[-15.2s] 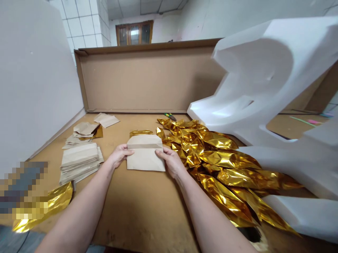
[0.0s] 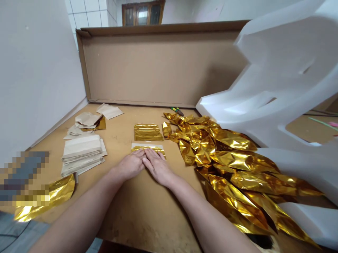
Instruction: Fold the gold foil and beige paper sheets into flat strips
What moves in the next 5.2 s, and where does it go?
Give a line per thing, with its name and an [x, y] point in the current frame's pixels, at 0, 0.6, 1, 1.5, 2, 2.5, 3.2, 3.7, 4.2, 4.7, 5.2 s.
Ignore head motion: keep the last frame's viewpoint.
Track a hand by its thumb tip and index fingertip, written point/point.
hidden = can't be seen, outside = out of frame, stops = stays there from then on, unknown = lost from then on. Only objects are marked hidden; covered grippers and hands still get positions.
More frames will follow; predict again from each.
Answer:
left hand: [146, 162]/[151, 152] [159, 168]/[154, 152] [147, 166]/[140, 150] [145, 167]/[141, 150] [148, 168]/[141, 150] [161, 173]/[153, 153] [151, 169]/[144, 151] [152, 170]/[143, 150] [155, 171]/[148, 152] [151, 171]/[146, 151] [158, 170]/[150, 151]
right hand: [142, 158]/[143, 150] [151, 159]/[152, 149] [151, 159]/[153, 149] [139, 162]/[140, 150] [152, 159]/[155, 150] [152, 160]/[153, 150] [146, 159]/[146, 149] [154, 158]/[157, 148] unknown

